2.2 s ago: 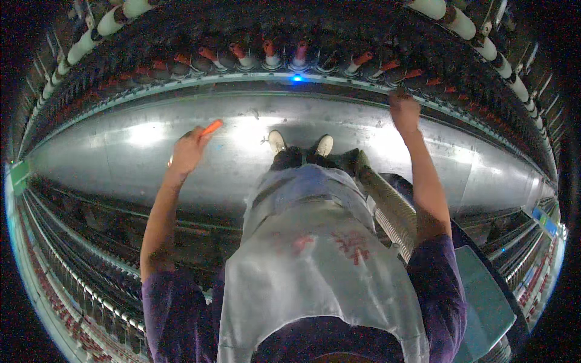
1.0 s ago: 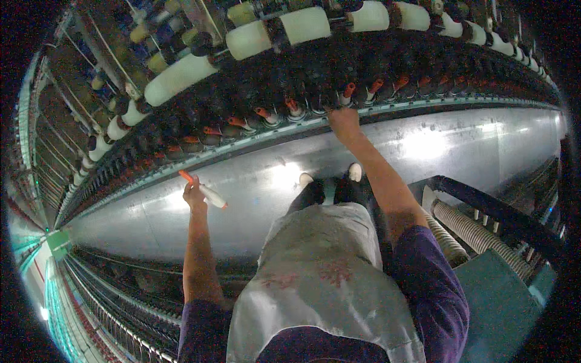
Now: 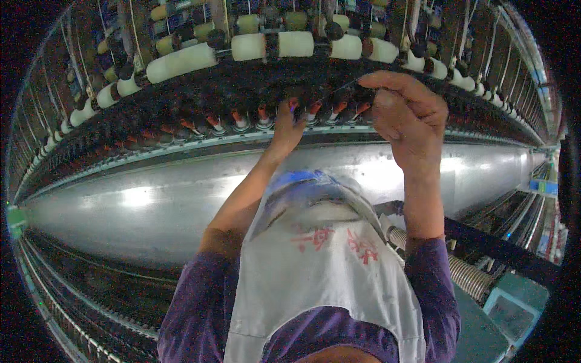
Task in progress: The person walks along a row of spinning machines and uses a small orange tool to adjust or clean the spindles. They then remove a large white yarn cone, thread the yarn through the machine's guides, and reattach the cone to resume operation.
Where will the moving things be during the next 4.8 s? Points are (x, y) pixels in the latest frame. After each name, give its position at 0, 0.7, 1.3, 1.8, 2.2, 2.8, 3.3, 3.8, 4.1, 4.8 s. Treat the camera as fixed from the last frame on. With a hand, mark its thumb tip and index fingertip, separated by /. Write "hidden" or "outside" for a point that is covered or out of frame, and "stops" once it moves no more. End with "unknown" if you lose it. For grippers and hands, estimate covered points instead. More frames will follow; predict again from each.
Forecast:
orange bobbin with white yarn: (290, 113) hidden hidden (264, 117) hidden hidden hidden hidden hidden hidden
orange bobbin with white yarn: hidden hidden hidden hidden hidden (258, 111) (262, 165) (272, 181) (289, 181) (218, 204)
left hand: (301, 108)/(292, 96) (278, 96)/(289, 85) (297, 75)/(299, 77) (272, 149)/(270, 136) (266, 134)/(251, 116) (264, 107)/(258, 99) (240, 122)/(252, 122) (257, 147)/(260, 147) (290, 155)/(297, 163) (224, 202)/(219, 200)
right hand: (381, 93)/(369, 80) (303, 138)/(303, 135) (300, 19)/(308, 23) (358, 192)/(359, 192) (348, 255)/(345, 258) (364, 178)/(365, 170) (280, 161)/(280, 161) (273, 168)/(274, 166) (296, 129)/(298, 128) (265, 119)/(271, 116)

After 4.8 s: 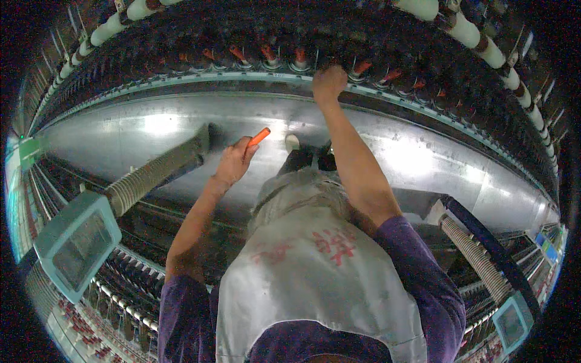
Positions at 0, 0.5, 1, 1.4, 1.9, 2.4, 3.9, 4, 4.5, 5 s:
orange bobbin with white yarn: (248, 146) (243, 135) (168, 144) (175, 131) (280, 88) (327, 60) (327, 69) (327, 69) hidden hidden
left hand: (256, 146)/(250, 143) (252, 136)/(246, 131) (170, 135)/(169, 139) (174, 115)/(175, 120) (282, 96)/(282, 86) (335, 63)/(334, 47) (340, 25)/(337, 24) (342, 26)/(339, 21) (329, 61)/(321, 34) (418, 173)/(426, 163)
right hand: (321, 65)/(328, 64) (326, 119)/(330, 115) (336, 96)/(331, 87) (344, 86)/(342, 78) (382, 100)/(370, 93) (438, 78)/(422, 49) outside outside (375, 201)/(377, 197) (419, 226)/(421, 224)

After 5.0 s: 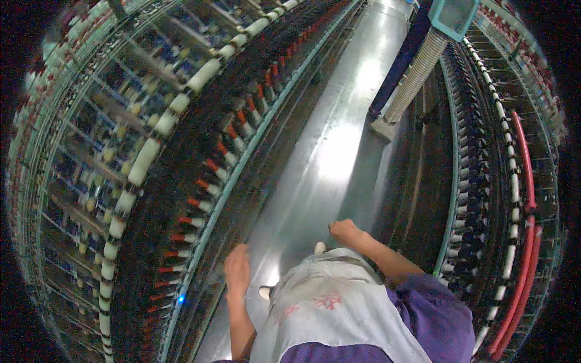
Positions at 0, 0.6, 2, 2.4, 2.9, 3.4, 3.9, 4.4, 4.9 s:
left hand: (244, 258)/(237, 246) (272, 102)/(267, 92) (188, 26)/(181, 24) (217, 40)/(216, 46) (241, 16)/(244, 19) (331, 110)/(330, 110) (334, 135)/(331, 137) (340, 130)/(340, 132) (311, 140)/(309, 146)
right hand: (335, 233)/(334, 229) (357, 175)/(357, 175) (368, 105)/(370, 105) (355, 91)/(358, 94) (362, 102)/(362, 103) (332, 71)/(332, 71) (237, 20)/(233, 21) (235, 23)/(234, 21) (244, 18)/(238, 17)

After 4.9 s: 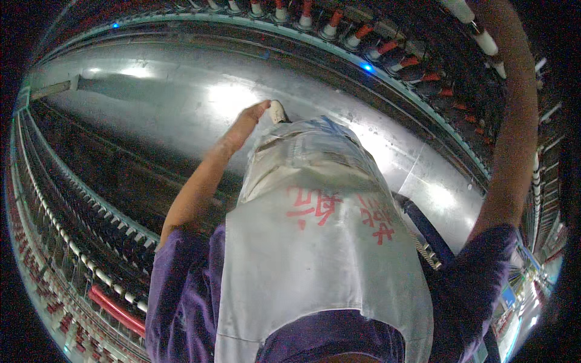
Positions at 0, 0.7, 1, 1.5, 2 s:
orange bobbin with white yarn: (385, 49) (385, 49) (385, 49) (380, 48) (407, 95)
left hand: (265, 104)/(270, 103) (310, 137)/(317, 139) (324, 141)/(325, 144) (380, 47)/(375, 30) (427, 55)/(428, 54)
right hand: outside (384, 129)/(386, 122) (383, 146)/(385, 142) (404, 172)/(407, 166) (400, 139)/(407, 125)

